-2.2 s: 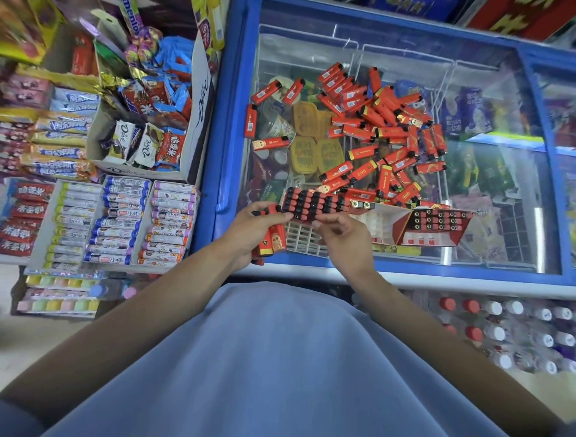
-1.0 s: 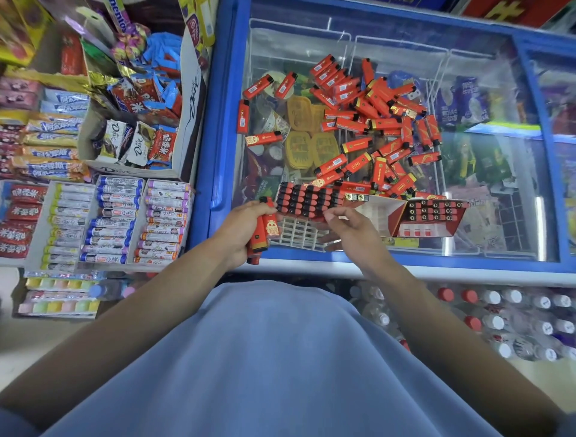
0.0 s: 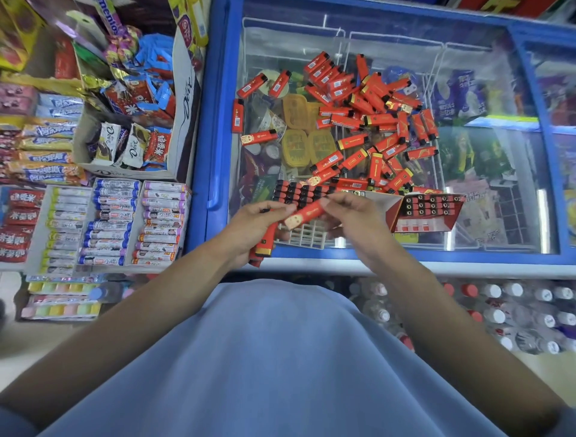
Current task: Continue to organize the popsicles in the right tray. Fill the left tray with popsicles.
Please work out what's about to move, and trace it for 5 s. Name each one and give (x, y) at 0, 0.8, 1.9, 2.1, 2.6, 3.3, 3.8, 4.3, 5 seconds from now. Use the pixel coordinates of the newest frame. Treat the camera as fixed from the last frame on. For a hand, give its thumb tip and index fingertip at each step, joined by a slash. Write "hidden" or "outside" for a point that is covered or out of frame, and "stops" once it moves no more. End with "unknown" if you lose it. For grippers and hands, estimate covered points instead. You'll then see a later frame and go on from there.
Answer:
red lighter with cartoon face: (304, 214) (337, 218) (445, 224) (468, 216) (453, 211) hidden hidden hidden hidden
red lighter with black top: hidden (265, 218) (308, 228) (338, 225) (384, 224) (371, 228) (357, 211) (340, 221) (288, 216)
red lighter with barcode: hidden hidden (294, 223) (325, 219) (360, 226) (348, 240) (299, 224) (260, 218) (238, 212)
left hand: (294, 209)/(294, 211) (266, 199)/(280, 196) (321, 210)/(327, 195) (349, 218)/(359, 194) (399, 215)/(397, 216) (370, 219)/(383, 229) (315, 200)/(321, 203) (266, 198)/(276, 194) (243, 208)/(243, 197)
right hand: (322, 203)/(318, 207) (330, 222)/(333, 213) (444, 227)/(448, 221) (482, 213)/(481, 208) (465, 216)/(460, 200) (379, 231)/(377, 224) (345, 227)/(353, 205) (325, 220)/(329, 216) (282, 219)/(283, 211)

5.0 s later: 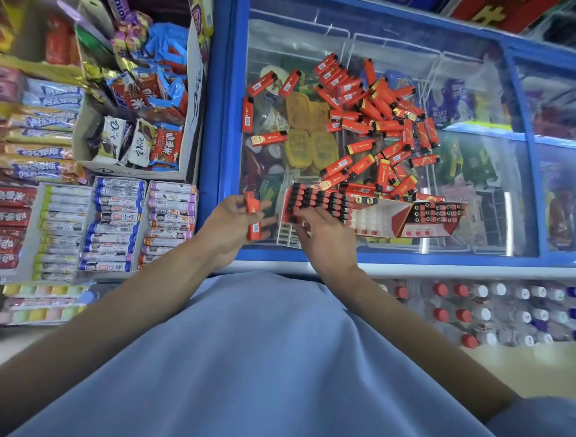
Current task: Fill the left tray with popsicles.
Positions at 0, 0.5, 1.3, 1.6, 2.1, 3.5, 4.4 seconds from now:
red lighter with barcode: (254, 216) (279, 225) (307, 220) hidden hidden hidden hidden
small bunch of red lighters: hidden hidden hidden hidden hidden (361, 175) (332, 155)
left hand: (260, 213)/(258, 201) (289, 236)/(286, 227) (293, 247)/(294, 196) (291, 221)/(290, 182) (329, 185)/(350, 158) (355, 181)/(352, 161) (369, 171)/(365, 170)
right hand: (297, 225)/(298, 216) (295, 218)/(296, 203) (313, 225)/(309, 222) (317, 210)/(321, 214) (429, 169)/(432, 161) (414, 160)/(416, 149) (387, 150)/(382, 161)

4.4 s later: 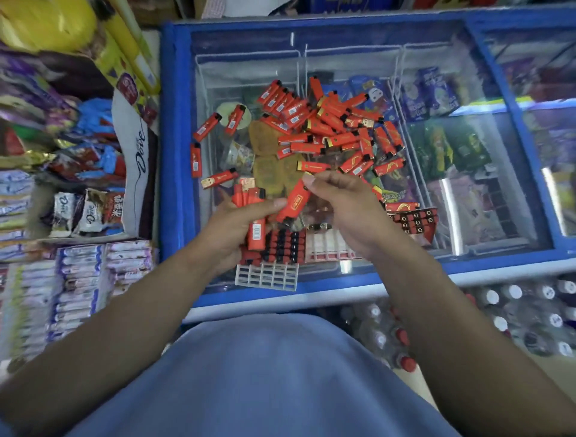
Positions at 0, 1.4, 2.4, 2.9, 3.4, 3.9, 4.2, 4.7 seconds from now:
white grid tray of red lighters: (272, 258) (272, 258) (272, 258) (272, 258) (273, 259) (261, 246) (263, 248) (258, 247)
red lighter with gold label: (295, 200) (443, 233) hidden hidden hidden hidden hidden hidden
red lighter with barcode: (256, 225) (361, 278) (357, 274) (300, 292) (306, 267) (279, 250) (276, 248) (270, 245)
small bunch of red lighters: (243, 198) (355, 258) (347, 254) (293, 254) (238, 248) (231, 241) (227, 240) (226, 241)
left hand: (288, 206)/(283, 207) (399, 273)/(376, 267) (388, 244)/(378, 258) (325, 246)/(318, 273) (261, 263)/(243, 237) (247, 252)/(229, 229) (249, 253)/(231, 226) (251, 259)/(241, 250)
right hand: (305, 181)/(303, 192) (448, 231)/(447, 223) (379, 249)/(382, 242) (303, 283)/(309, 264) (304, 272)/(307, 268) (281, 244)/(282, 237) (279, 246)/(281, 249) (269, 243)/(276, 248)

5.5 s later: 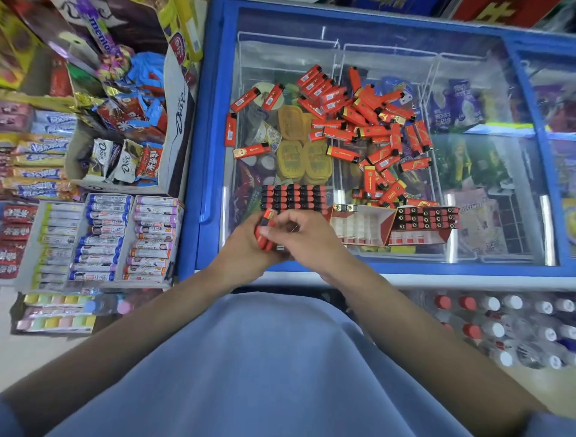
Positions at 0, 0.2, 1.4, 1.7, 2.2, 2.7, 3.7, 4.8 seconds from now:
small bunch of red lighters: (265, 230) (268, 237) (258, 247) (266, 242) (269, 240) (266, 243) (255, 237) (245, 248)
red lighter with cartoon face: hidden (306, 207) (259, 229) (265, 222) (261, 225) (258, 227) (254, 232) (245, 245)
red lighter with black top: hidden hidden (283, 253) (303, 254) (327, 222) (325, 228) hidden hidden
red lighter with barcode: hidden hidden (255, 269) (266, 257) (274, 249) (271, 250) (270, 249) hidden
left hand: (290, 254)/(281, 227) (290, 258)/(282, 240) (286, 234)/(288, 236) (288, 224)/(292, 229) (278, 228)/(287, 228) (271, 234)/(282, 230) (268, 233)/(275, 245) (249, 245)/(271, 244)
right hand: (261, 226)/(267, 229) (322, 198)/(322, 202) (294, 248)/(305, 245) (307, 269)/(298, 239) (330, 222)/(324, 211) (325, 216)/(329, 219) (287, 246)/(288, 241) (252, 269)/(245, 245)

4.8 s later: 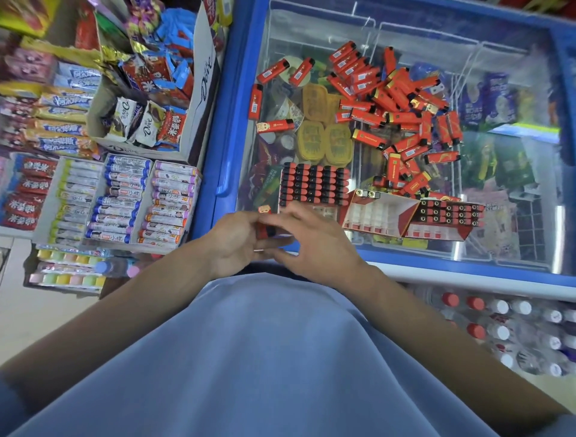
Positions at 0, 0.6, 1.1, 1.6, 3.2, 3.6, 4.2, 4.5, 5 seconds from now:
red lighter with cartoon face: (264, 221) (296, 210) (297, 206) hidden hidden hidden hidden hidden hidden
large bunch of red lighters: hidden hidden hidden hidden hidden hidden (412, 109) (403, 103) (343, 89)
left hand: (267, 221)/(289, 223) (287, 196)/(276, 197) (290, 201)/(279, 197) (267, 169)/(261, 165) unknown
right hand: (269, 245)/(264, 220) (310, 204)/(311, 208) (309, 208)/(302, 206) (316, 181)/(323, 194) (433, 146)/(451, 101) (418, 150)/(431, 98) (412, 148)/(428, 101) (405, 138)/(418, 102) (405, 120)/(414, 102)

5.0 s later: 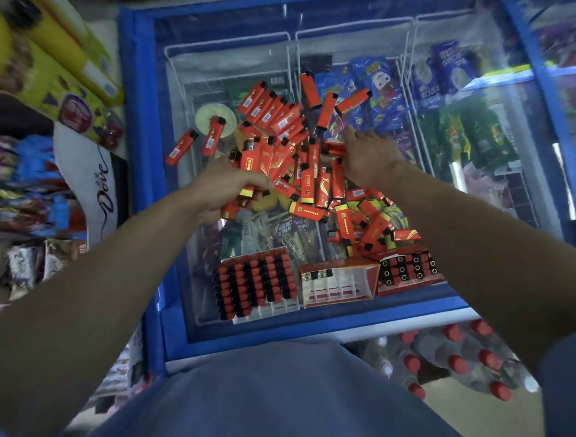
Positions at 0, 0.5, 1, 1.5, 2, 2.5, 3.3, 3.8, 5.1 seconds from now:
large bunch of red lighters: (252, 168) (226, 234) (218, 284) (210, 296) (215, 301) (239, 288) (238, 290) (203, 297) (216, 349)
few red lighters: (337, 149) (319, 173) (265, 277) (254, 313) (257, 313) (350, 292) (353, 279) (325, 293) hidden
left hand: (273, 190)/(265, 186) (253, 259)/(252, 247) (250, 298)/(242, 273) (243, 306)/(233, 290) (248, 314)/(238, 298) (269, 309)/(257, 298) (266, 307)/(257, 296) (235, 305)/(226, 294) (251, 361)/(243, 346)
right hand: (344, 158)/(350, 132) (292, 188)/(307, 211) (250, 271)/(246, 270) (248, 317)/(240, 315) (250, 312)/(243, 315) (345, 294)/(339, 291) (338, 269)/(337, 276) (306, 314)/(304, 318) (279, 312)/(280, 316)

